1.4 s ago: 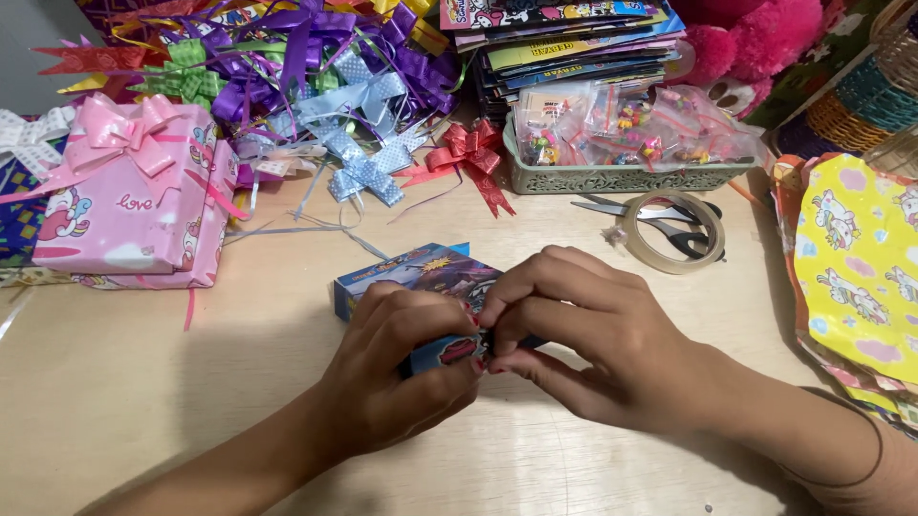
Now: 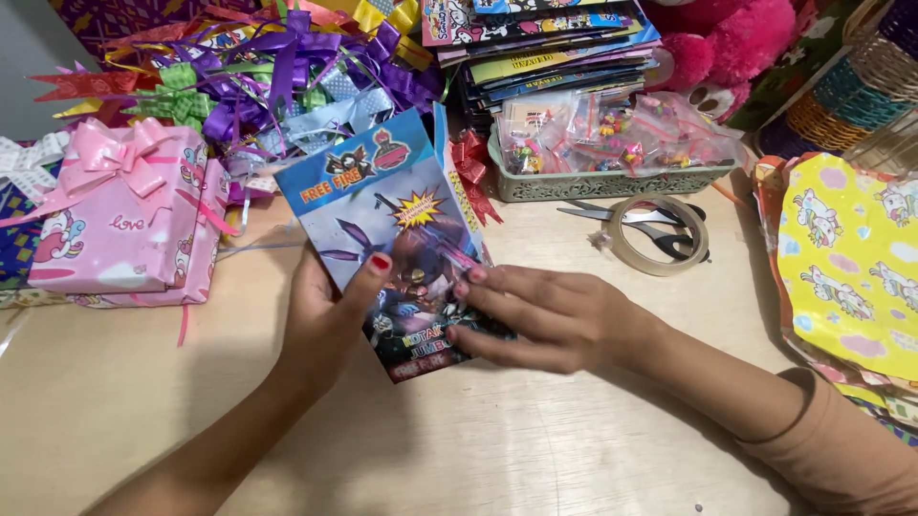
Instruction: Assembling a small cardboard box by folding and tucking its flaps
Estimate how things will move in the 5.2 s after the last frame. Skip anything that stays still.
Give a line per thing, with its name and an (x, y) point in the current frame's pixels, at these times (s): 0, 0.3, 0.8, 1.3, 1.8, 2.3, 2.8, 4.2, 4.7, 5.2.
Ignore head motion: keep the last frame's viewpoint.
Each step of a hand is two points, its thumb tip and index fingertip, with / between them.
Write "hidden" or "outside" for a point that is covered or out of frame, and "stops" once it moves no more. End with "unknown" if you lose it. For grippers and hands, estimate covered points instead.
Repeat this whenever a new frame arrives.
blue Free Fire cardboard box: (394, 244) (383, 247) (500, 337) (508, 342) (515, 350) (510, 351) (511, 356) (490, 289) (482, 292) (484, 294)
small clear bag of toys: hidden hidden hidden (646, 81) (531, 398) hidden hidden hidden hidden hidden
left hand: (388, 274)/(372, 227) (407, 308)/(368, 265) (457, 359)/(451, 316) (468, 352)/(464, 314) (469, 356)/(472, 325) (463, 357)/(466, 319) (455, 363)/(479, 351) (427, 298)/(440, 299) (420, 291)/(375, 276) (435, 315)/(447, 264)
right hand: (472, 334)/(445, 336) (517, 252)/(504, 279) (588, 159)/(572, 115) (630, 111)/(641, 87) (609, 439)/(550, 390) (612, 397)/(575, 359) (561, 381)/(542, 308) (553, 266)/(546, 257) (537, 254)/(524, 233) (538, 278)/(517, 247)

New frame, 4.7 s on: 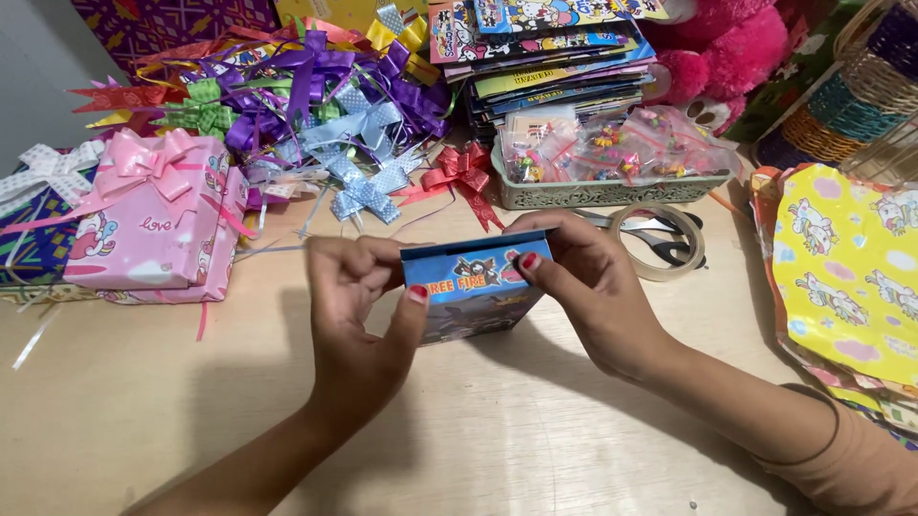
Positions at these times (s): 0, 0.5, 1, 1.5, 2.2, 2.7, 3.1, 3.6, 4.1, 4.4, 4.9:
blue Free Fire cardboard box: (473, 290) (475, 291) (415, 348) (462, 413) (435, 362) (455, 429) stops
small piece of clear tape: hidden hidden hidden hidden (531, 197) (469, 341) (472, 336) (470, 335) (470, 344) (473, 342) hidden
left hand: (416, 288)/(375, 273) (429, 309)/(441, 263) (362, 289)/(377, 270) (445, 336)/(458, 333) (394, 285)/(402, 280) (448, 335)/(456, 342) (449, 336)/(453, 349) (450, 335)/(454, 347) (450, 335)/(452, 350) (452, 336)/(454, 354) (453, 344)/(454, 355)
right hand: (526, 256)/(515, 236) (526, 277)/(506, 249) (574, 186)/(570, 158) (536, 198)/(545, 188) (535, 206)/(536, 202) (473, 343)/(484, 348) (478, 339)/(480, 341) (473, 330)/(478, 343) (473, 340)/(479, 345) (473, 334)/(480, 347) (484, 339)/(478, 311)

